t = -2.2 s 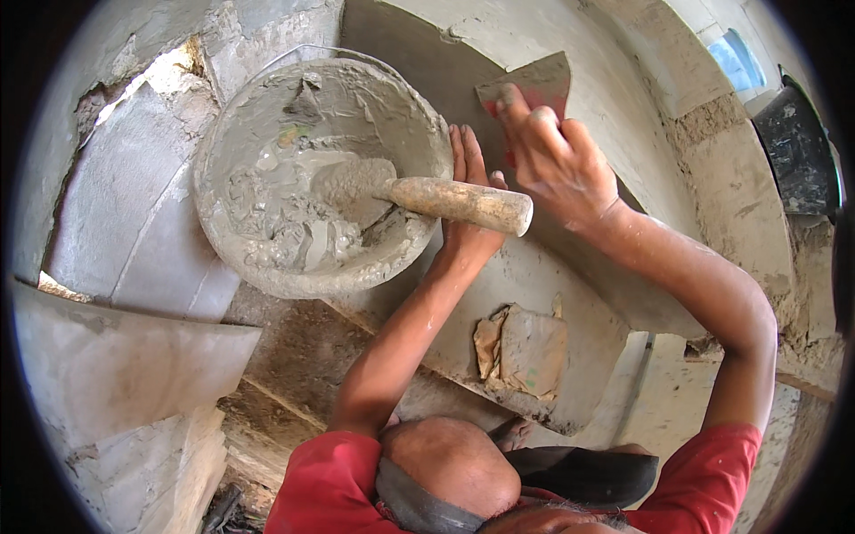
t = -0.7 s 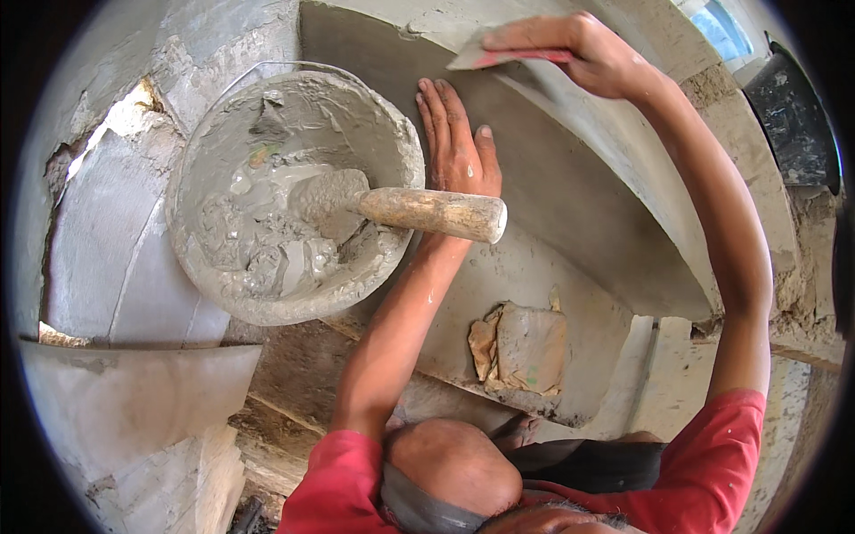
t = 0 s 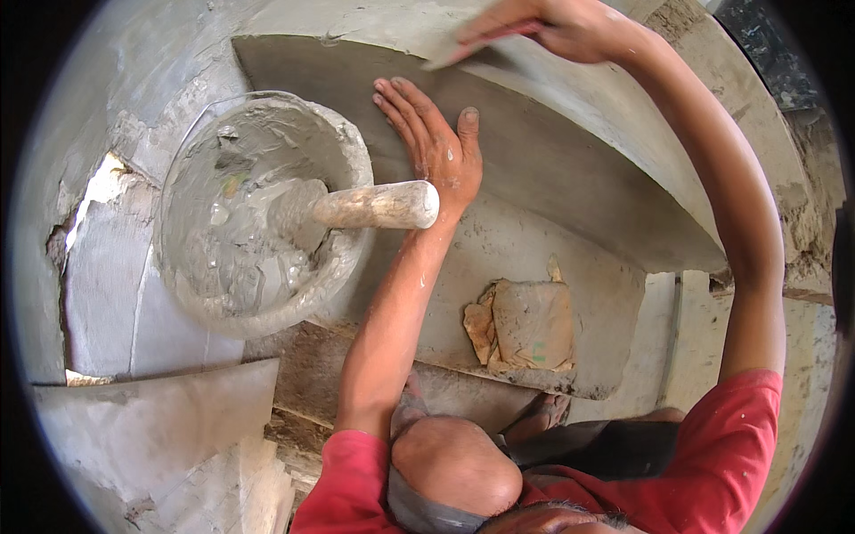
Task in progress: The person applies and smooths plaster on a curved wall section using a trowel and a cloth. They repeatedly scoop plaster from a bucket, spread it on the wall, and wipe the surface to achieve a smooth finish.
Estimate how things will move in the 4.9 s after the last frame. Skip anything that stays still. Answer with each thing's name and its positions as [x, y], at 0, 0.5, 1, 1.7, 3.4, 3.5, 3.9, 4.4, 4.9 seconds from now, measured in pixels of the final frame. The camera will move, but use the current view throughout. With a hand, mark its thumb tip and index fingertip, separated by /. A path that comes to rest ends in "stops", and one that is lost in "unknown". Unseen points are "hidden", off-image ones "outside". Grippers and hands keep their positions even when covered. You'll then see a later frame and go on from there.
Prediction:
red plastic plaster scraper: [474, 47] [621, 62] [697, 180] [662, 294] [611, 289] [604, 281] [492, 316] [283, 350] [299, 405]
plaster bucket with wire handle: [265, 216] [265, 216] [265, 216] [256, 200] [309, 387] [307, 387] [313, 380] stops
left hand: [475, 112]/[396, 82] [505, 128]/[420, 93] [499, 159]/[441, 116] [199, 104]/[196, 94] [286, 401]/[278, 412] [278, 397]/[269, 404] [254, 432]/[237, 426] [293, 430]/[288, 424] [285, 447]/[278, 437]
right hand: [540, 35]/[483, 33] [662, 84]/[613, 63] [731, 188]/[707, 166] [680, 304]/[660, 279] [632, 297]/[613, 280] [629, 294]/[609, 279] [504, 316]/[495, 312] [295, 371]/[306, 364] [293, 397]/[294, 393]

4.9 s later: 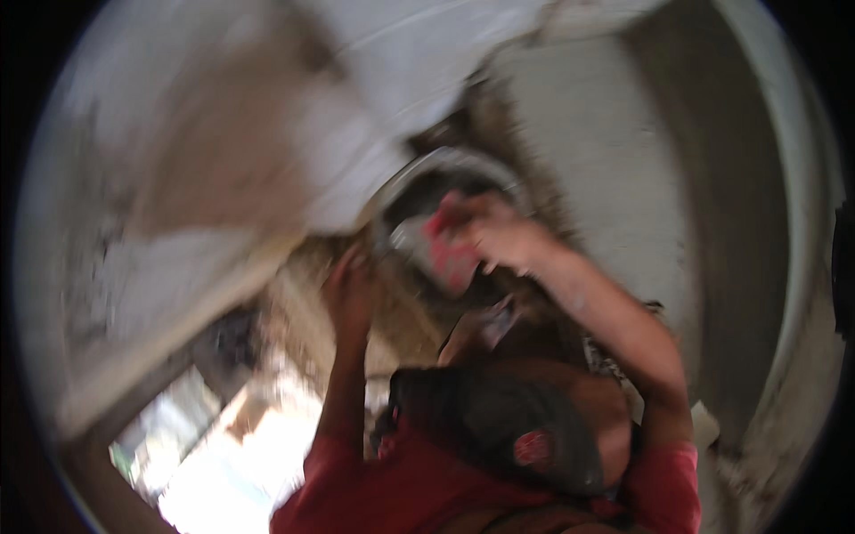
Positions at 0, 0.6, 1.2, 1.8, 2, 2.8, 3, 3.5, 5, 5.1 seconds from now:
red plastic plaster scraper: [441, 246] hidden [771, 85] [759, 67] [764, 97] [749, 46] [792, 159] outside [785, 157] [794, 199]
left hand: [357, 264]/[355, 248] [701, 97]/[683, 32] [679, 89]/[675, 33] unknown

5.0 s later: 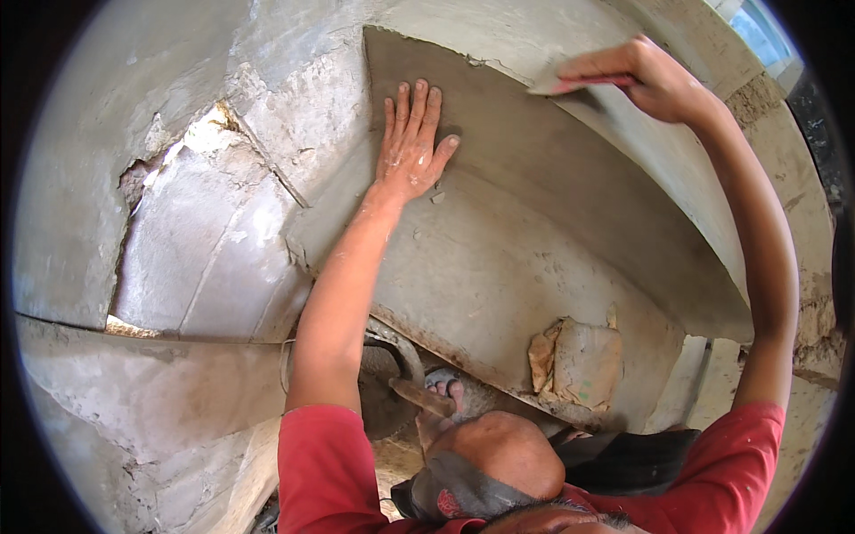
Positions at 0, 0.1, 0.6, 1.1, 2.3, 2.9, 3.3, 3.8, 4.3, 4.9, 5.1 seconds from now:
red plastic plaster scraper: [568, 83] [610, 108] [549, 69] [475, 39] [464, 35] [601, 72] [636, 133] [558, 75] [463, 30] [548, 87] [583, 114]
left hand: [457, 139]/[430, 90] [457, 139]/[430, 90] [463, 146]/[452, 97] [457, 146]/[444, 96] [458, 147]/[446, 98] [458, 146]/[442, 96] [462, 147]/[446, 97] [462, 147]/[446, 96] [458, 147]/[444, 97] [455, 147]/[435, 97] [455, 146]/[436, 96]
right hand: [621, 79]/[567, 69] [653, 104]/[602, 92] [606, 77]/[544, 50] [569, 27]/[501, 25] [555, 29]/[488, 20] [648, 90]/[604, 57] [665, 136]/[632, 108] outside [542, 10]/[485, 17] [611, 102]/[553, 74] [649, 135]/[593, 102]

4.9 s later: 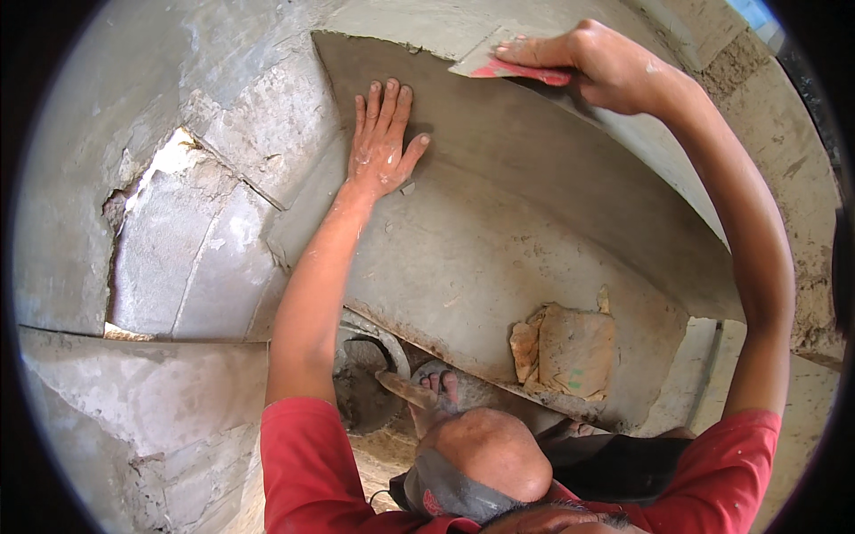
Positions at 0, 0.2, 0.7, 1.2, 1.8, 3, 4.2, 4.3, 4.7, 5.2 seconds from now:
red plastic plaster scraper: [501, 63] [544, 86] [427, 7] [693, 117] [348, 42] [613, 208] [520, 54] [575, 87] [569, 53] [449, 32]
left hand: [425, 136]/[400, 89] [425, 136]/[401, 88] [423, 135]/[399, 88] [431, 136]/[409, 88] [388, 108]/[357, 72] [380, 108]/[352, 74] [377, 109]/[347, 75] [379, 108]/[348, 75] [430, 133]/[414, 85] [436, 131]/[419, 83]
right hand: [573, 70]/[504, 48] [621, 101]/[552, 72] [497, 3]/outside [717, 131]/[686, 99] [354, 65]/[363, 51] [608, 200]/[614, 193] [557, 56]/[520, 47] [613, 88]/[575, 73] [617, 73]/[573, 36] [498, 32]/[445, 22]

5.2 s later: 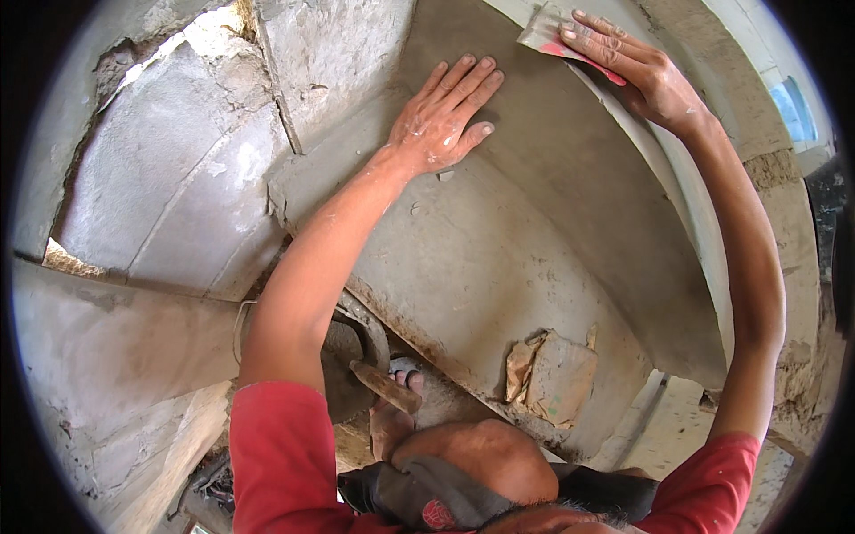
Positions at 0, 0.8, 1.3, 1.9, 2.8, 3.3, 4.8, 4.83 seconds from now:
left hand: [491, 127]/[494, 74] [485, 125]/[492, 73] [477, 125]/[479, 72] [465, 122]/[458, 66] [474, 123]/[483, 67] [207, 330]/[173, 276] [508, 118]/[477, 61] [508, 119]/[476, 63]
right hand: [604, 65]/[567, 33] [597, 7]/outside [709, 94]/[676, 84] [763, 234]/[742, 210] [672, 361]/[660, 341] [303, 342]/[305, 339] [617, 84]/[589, 46] [614, 84]/[585, 47]

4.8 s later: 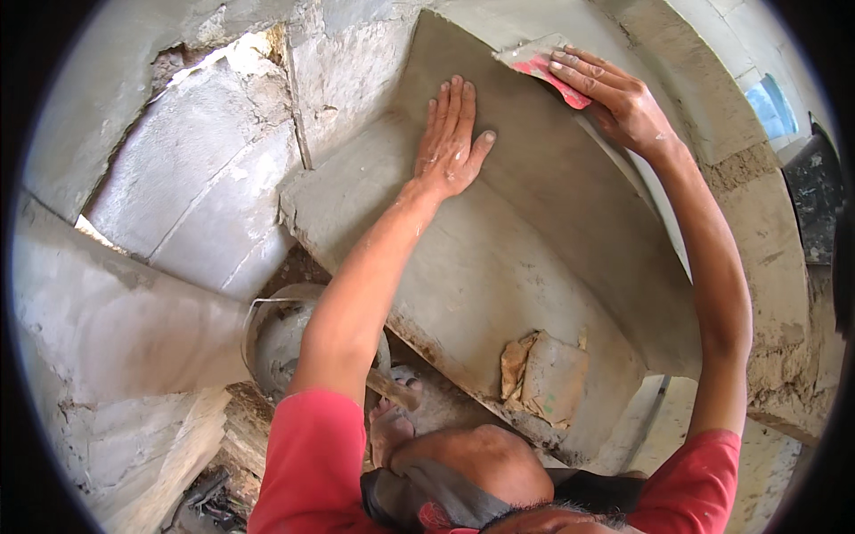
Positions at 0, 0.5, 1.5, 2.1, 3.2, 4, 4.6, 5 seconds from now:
red plastic plaster scraper: [542, 71] [670, 64] [508, 120] [472, 67] [592, 82] [480, 234] [387, 353] [415, 291]
left hand: [494, 134]/[465, 84] [484, 125]/[462, 78] [444, 112]/[419, 72] [442, 112]/[417, 73] [442, 116]/[418, 74] [448, 113]/[421, 75] [428, 100]/[420, 62] [323, 238]/[326, 201]
right hand: [587, 96]/[558, 65] [672, 96]/[670, 81] [524, 159]/[529, 145] [478, 111]/[482, 108] [603, 58]/[590, 59] outside [420, 345]/[424, 346] [444, 293]/[437, 288]

